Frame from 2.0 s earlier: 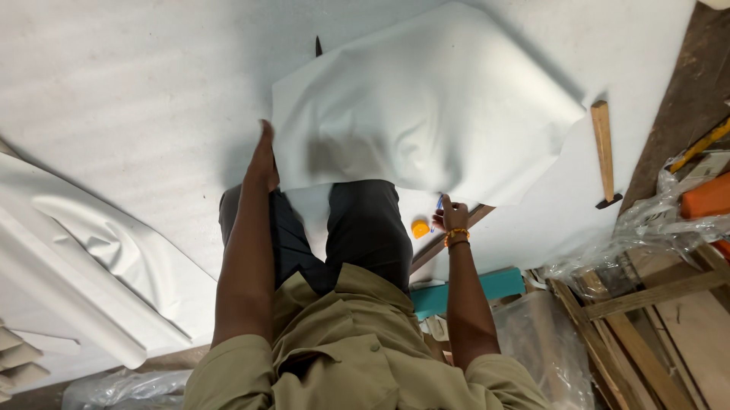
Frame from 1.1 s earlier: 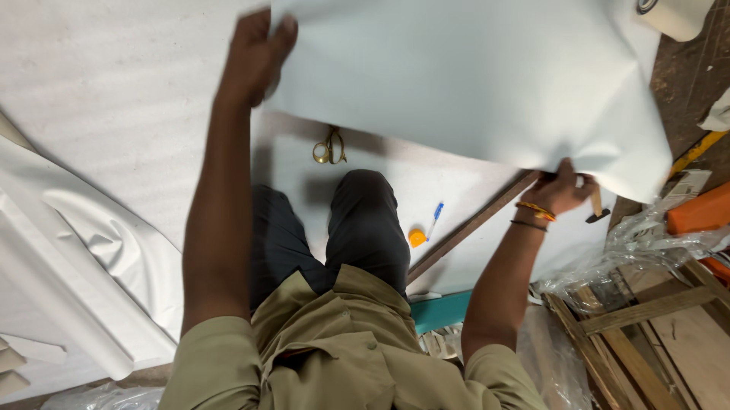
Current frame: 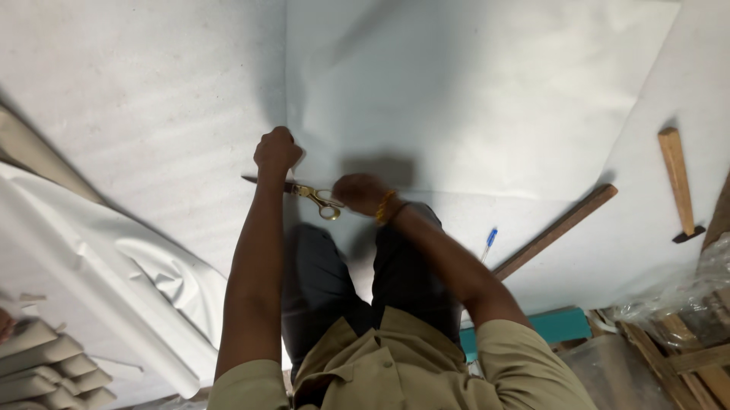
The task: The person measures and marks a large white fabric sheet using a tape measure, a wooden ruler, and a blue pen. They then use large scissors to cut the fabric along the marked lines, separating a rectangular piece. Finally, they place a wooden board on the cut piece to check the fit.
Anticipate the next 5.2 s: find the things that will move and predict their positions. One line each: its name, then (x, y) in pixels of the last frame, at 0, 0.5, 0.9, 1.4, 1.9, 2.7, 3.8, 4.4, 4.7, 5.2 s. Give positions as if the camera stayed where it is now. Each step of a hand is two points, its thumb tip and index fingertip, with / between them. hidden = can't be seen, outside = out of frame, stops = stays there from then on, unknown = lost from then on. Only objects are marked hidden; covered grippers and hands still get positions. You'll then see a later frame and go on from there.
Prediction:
white fabric sheet: (456, 91) (410, 95) (415, 90) (341, 152) stops
brown wooden board: hidden hidden hidden (424, 71) (431, 88) (430, 105) (430, 91) (392, 85) (339, 66) (339, 66)
left hand: (297, 144)/(292, 136) (305, 129)/(289, 123) (297, 118)/(292, 123) (238, 100)/(275, 84) (308, 136)/(294, 119) (309, 145)/(296, 128) (327, 142)/(315, 119) (258, 98)/(250, 96) (194, 117)/(174, 109) (279, 195)/(277, 179)

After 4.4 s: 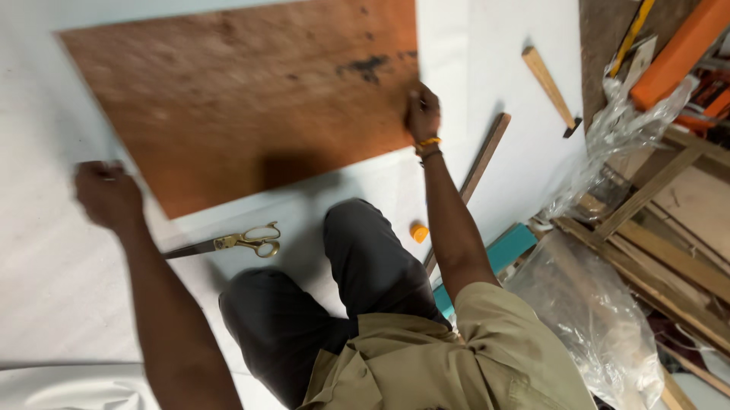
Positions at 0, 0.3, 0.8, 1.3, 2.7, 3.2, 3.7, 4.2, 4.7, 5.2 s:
brown wooden board: (262, 97) (190, 92) stops
large brass-handled scissors: (228, 241) (228, 241) (218, 242) (225, 228) (380, 177) (381, 170) (380, 161) (380, 148) (380, 139) (380, 123)
left hand: (115, 163)/(103, 166) (38, 219)/(3, 222) (197, 255)/(185, 240) (198, 233)/(193, 226) (364, 183)/(370, 156) (377, 192)/(371, 162) (376, 184)/(374, 156) (370, 187)/(373, 156) (369, 186)/(373, 154) (374, 182)/(374, 154)
right hand: (408, 75)/(414, 67) (344, 110)/(345, 98) (276, 255)/(269, 249) (268, 243)/(256, 237) (376, 200)/(379, 210) (376, 195)/(378, 206) (379, 187)/(376, 196) (380, 170)/(374, 180) (377, 161)/(374, 172) (379, 145)/(372, 155)

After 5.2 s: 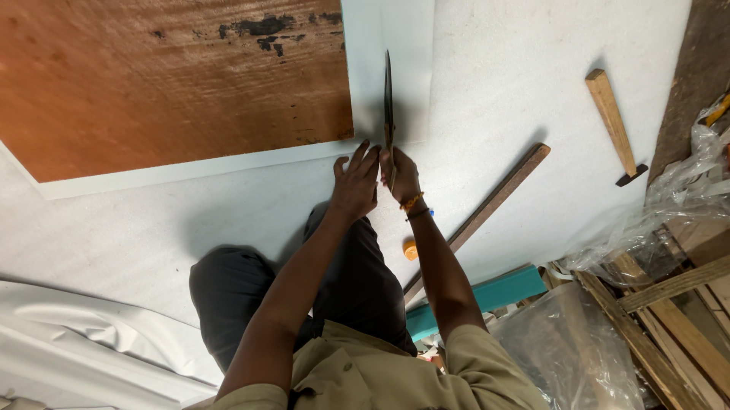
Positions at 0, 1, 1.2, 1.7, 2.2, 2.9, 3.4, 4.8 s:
large brass-handled scissors: (389, 125) (391, 98) (392, 96) (389, 86) (388, 52) outside outside (489, 1)
left hand: (372, 186)/(379, 157) (379, 182)/(386, 157) (378, 175)/(387, 157) (387, 166)/(390, 149) (383, 169)/(393, 143) (380, 170)/(393, 144) (381, 167)/(394, 143) (279, 223)/(271, 212)
right hand: (384, 149)/(378, 156) (383, 122)/(381, 136) (389, 122)/(383, 138) (380, 109)/(382, 134) (380, 70)/(385, 105) (375, 9)/(385, 54) outside/(389, 19) (405, 85)/(422, 82)

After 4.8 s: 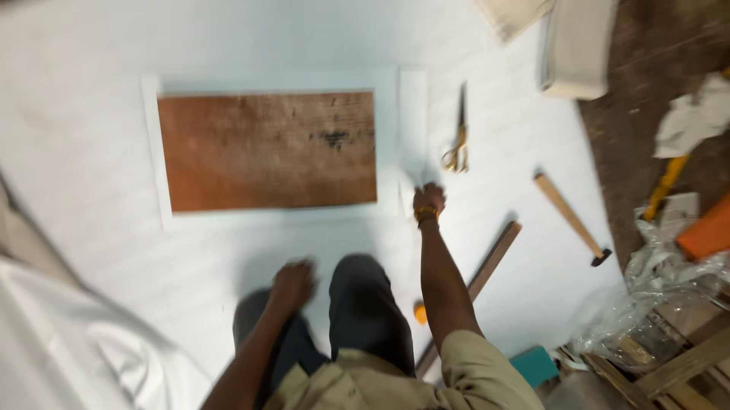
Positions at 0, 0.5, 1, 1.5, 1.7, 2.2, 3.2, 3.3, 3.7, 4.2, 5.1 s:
white fabric sheet: (279, 218) (279, 218) (279, 218) (279, 218) (279, 218) (279, 218) (279, 229) (280, 229) (281, 222) (339, 167) (456, 31)
brown wooden board: (269, 150) (269, 150) (269, 150) (269, 150) (269, 150) (266, 158) (270, 165) (272, 163) (272, 153) (330, 103) (436, 74)
narrow white fabric strip: (413, 137) hidden hidden hidden hidden hidden (479, 390) stops
left hand: (314, 279)/(308, 271) (276, 300)/(256, 283) (273, 315)/(254, 296) (200, 237)/(186, 233) (158, 182)/(143, 182) (168, 179)/(171, 176) (152, 180)/(143, 182) (162, 181)/(144, 183) (149, 177)/(141, 187) (211, 79)/(198, 95) (375, 27)/(345, 21)
right hand: (413, 181)/(424, 181) (494, 360)/(492, 347) (399, 307)/(398, 301) (395, 194)/(399, 192) (379, 155)/(380, 158) (377, 171)/(385, 163) (393, 174)/(400, 176) (393, 180)/(407, 180) (383, 176)/(390, 174) (451, 160)/(455, 158) (499, 164)/(504, 167)

